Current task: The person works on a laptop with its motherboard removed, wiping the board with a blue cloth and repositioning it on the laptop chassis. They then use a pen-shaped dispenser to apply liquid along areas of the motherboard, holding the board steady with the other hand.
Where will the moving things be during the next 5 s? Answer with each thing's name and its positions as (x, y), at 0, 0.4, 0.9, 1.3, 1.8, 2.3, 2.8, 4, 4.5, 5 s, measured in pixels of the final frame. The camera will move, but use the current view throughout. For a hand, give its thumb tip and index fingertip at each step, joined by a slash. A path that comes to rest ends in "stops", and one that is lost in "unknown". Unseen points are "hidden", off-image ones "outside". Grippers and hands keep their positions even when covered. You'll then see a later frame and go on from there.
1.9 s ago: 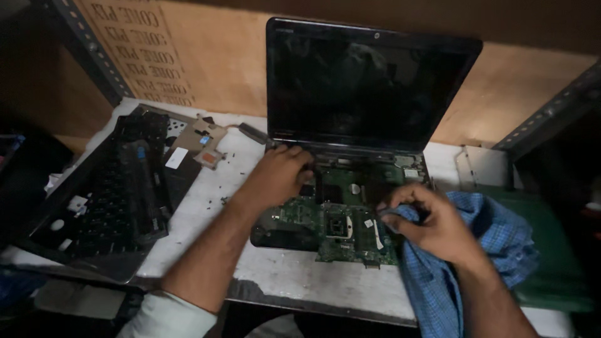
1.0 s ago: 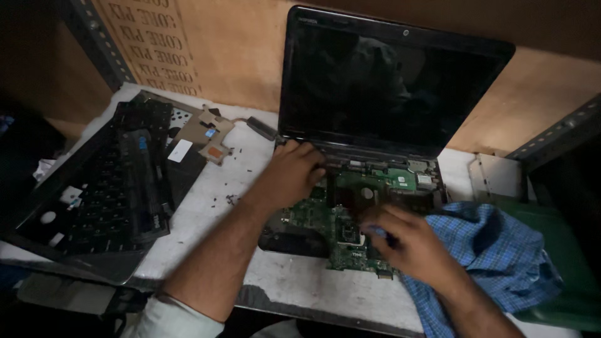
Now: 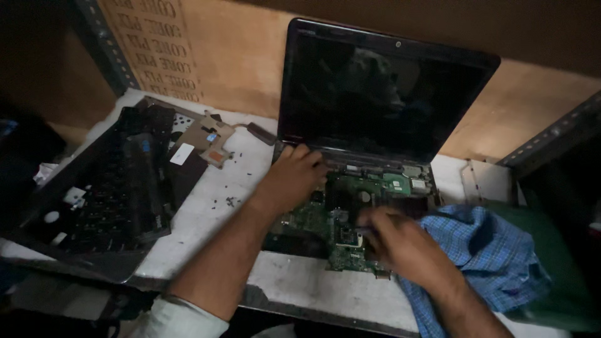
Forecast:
blue checked cloth: (477, 258) (472, 255) (476, 257) (474, 256) (473, 256) (474, 258) (483, 255) (497, 253) stops
left hand: (320, 183)/(324, 172) (326, 186)/(322, 179) (326, 186)/(319, 179) (327, 186)/(320, 178) (328, 187)/(318, 180) (326, 186)/(322, 176) (322, 184)/(316, 180) (331, 221)/(334, 175) (330, 220)/(332, 176) (328, 225)/(337, 171)
right hand: (370, 242)/(363, 221) (359, 239)/(356, 220) (370, 242)/(366, 227) (363, 257)/(359, 241) (359, 249)/(357, 236) (355, 255)/(351, 248) (400, 228)/(389, 220) (391, 218)/(386, 193) (390, 218)/(382, 194) (389, 203)/(390, 175)

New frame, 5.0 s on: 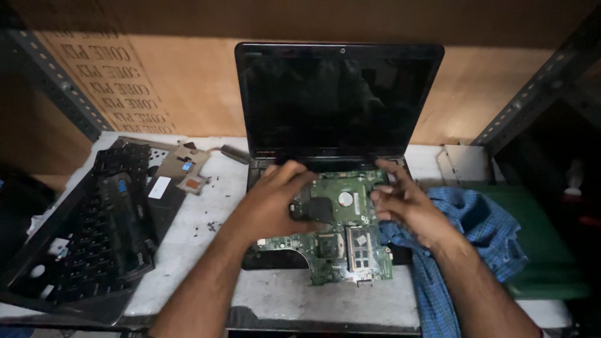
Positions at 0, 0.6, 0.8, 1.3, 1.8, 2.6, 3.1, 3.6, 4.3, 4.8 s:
green laptop motherboard: (328, 224) (335, 226) (336, 229) (330, 231) (337, 223) (322, 213) stops
left hand: (317, 232)/(316, 177) (321, 208)/(308, 167) (319, 217)/(307, 189) (312, 196)/(302, 186) (295, 169)/(295, 161) (273, 160)/(273, 160) (273, 158)/(274, 165) (274, 160)/(275, 164) (275, 162)/(271, 156) (274, 167)/(275, 162)
right hand: (375, 200)/(373, 172) (392, 214)/(385, 182) (397, 223)/(393, 190) (388, 211)/(380, 183) (390, 183)/(386, 176) (373, 203)/(370, 179) (367, 211)/(373, 177) (358, 208)/(359, 193) (553, 205)/(574, 203) (556, 196)/(580, 184)

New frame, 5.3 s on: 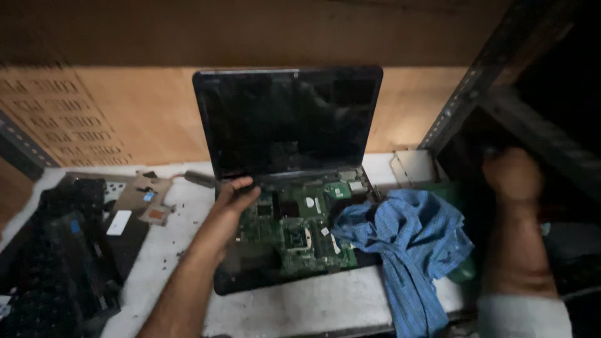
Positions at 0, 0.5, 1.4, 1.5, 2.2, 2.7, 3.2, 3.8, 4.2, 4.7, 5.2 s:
syringe dispenser with blue and white label: hidden (377, 210) (334, 229) (335, 228) (344, 225) (349, 221) (332, 222) (367, 264) (367, 269) (361, 267) (365, 265)
left hand: (253, 192)/(249, 184) (276, 197)/(279, 183) (291, 220)/(293, 213) (290, 223)/(293, 215) (281, 223)/(295, 214) (298, 208)/(297, 209) (297, 190)/(307, 189) (331, 214)/(343, 215) (344, 217)/(352, 225) (340, 221)/(346, 222) (334, 232)/(346, 219)
right hand: (484, 154)/(502, 161) (401, 209)/(383, 202) (352, 229)/(332, 225) (351, 229)/(333, 224) (359, 232)/(350, 215) (359, 237)/(357, 214) (340, 242)/(338, 211) (371, 258)/(351, 254) (379, 270)/(360, 260) (369, 288)/(365, 263) (385, 286)/(370, 260)

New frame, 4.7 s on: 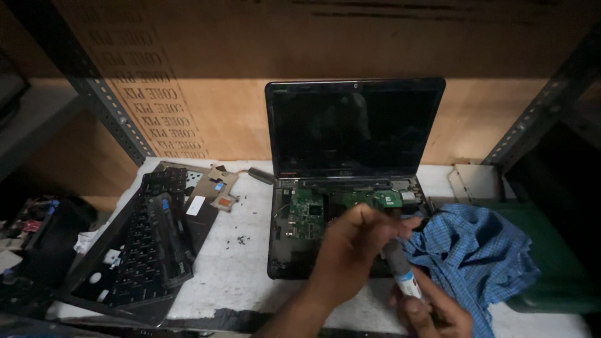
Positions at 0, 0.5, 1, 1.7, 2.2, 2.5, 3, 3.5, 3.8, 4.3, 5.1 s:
syringe dispenser with blue and white label: (406, 279) (411, 279) (426, 279) (419, 286) (414, 273) (411, 264) (406, 246) (421, 231) (402, 220) (421, 238) (423, 244)
left hand: (387, 228)/(394, 230) (380, 237)/(393, 226) (370, 238)/(370, 229) (371, 280)/(373, 272) unknown
right hand: (414, 302)/(411, 277) (431, 304)/(417, 274) (442, 298)/(428, 275) (438, 285)/(417, 280) unknown

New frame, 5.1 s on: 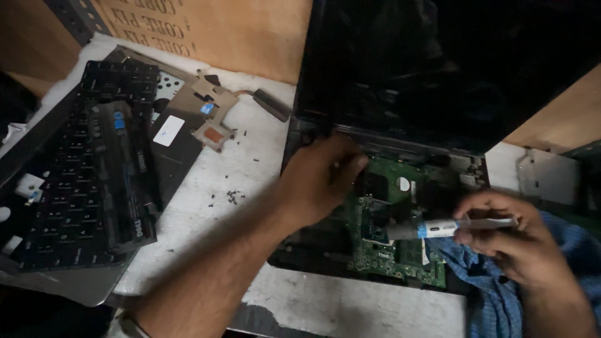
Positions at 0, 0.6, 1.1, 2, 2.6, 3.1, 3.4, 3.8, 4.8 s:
right hand: (474, 239)/(460, 212) (470, 241)/(459, 216) (463, 241)/(453, 218) (472, 241)/(460, 216) (476, 230)/(460, 210) (475, 230)/(461, 209) (470, 221)/(455, 209) (467, 211)/(456, 211) (465, 206)/(459, 212)

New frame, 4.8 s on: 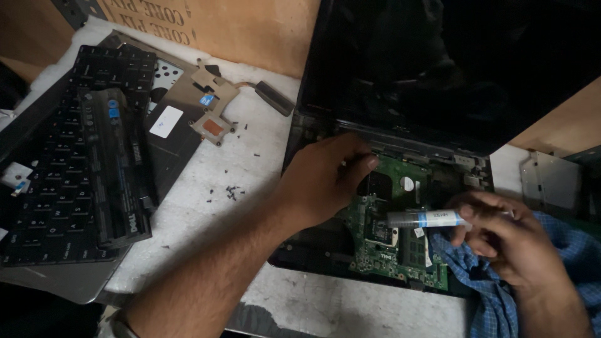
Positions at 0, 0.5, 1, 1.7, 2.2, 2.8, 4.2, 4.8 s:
syringe dispenser with blue and white label: (443, 218) (446, 221) (444, 222) (475, 211) (499, 219) (421, 194) (416, 202) (415, 205)
left hand: (372, 161)/(368, 156) (372, 162)/(369, 155) (372, 162)/(369, 152) (316, 129)/(324, 119) (408, 222)/(417, 195) (428, 209)/(435, 189) (426, 214)/(431, 196) (422, 214)/(435, 202)
right hand: (465, 208)/(458, 214) (473, 214)/(460, 203) (470, 214)/(456, 204) (514, 204)/(483, 198) (536, 217)/(492, 209) (430, 228)/(413, 203) (418, 230)/(402, 209) (419, 231)/(401, 217)

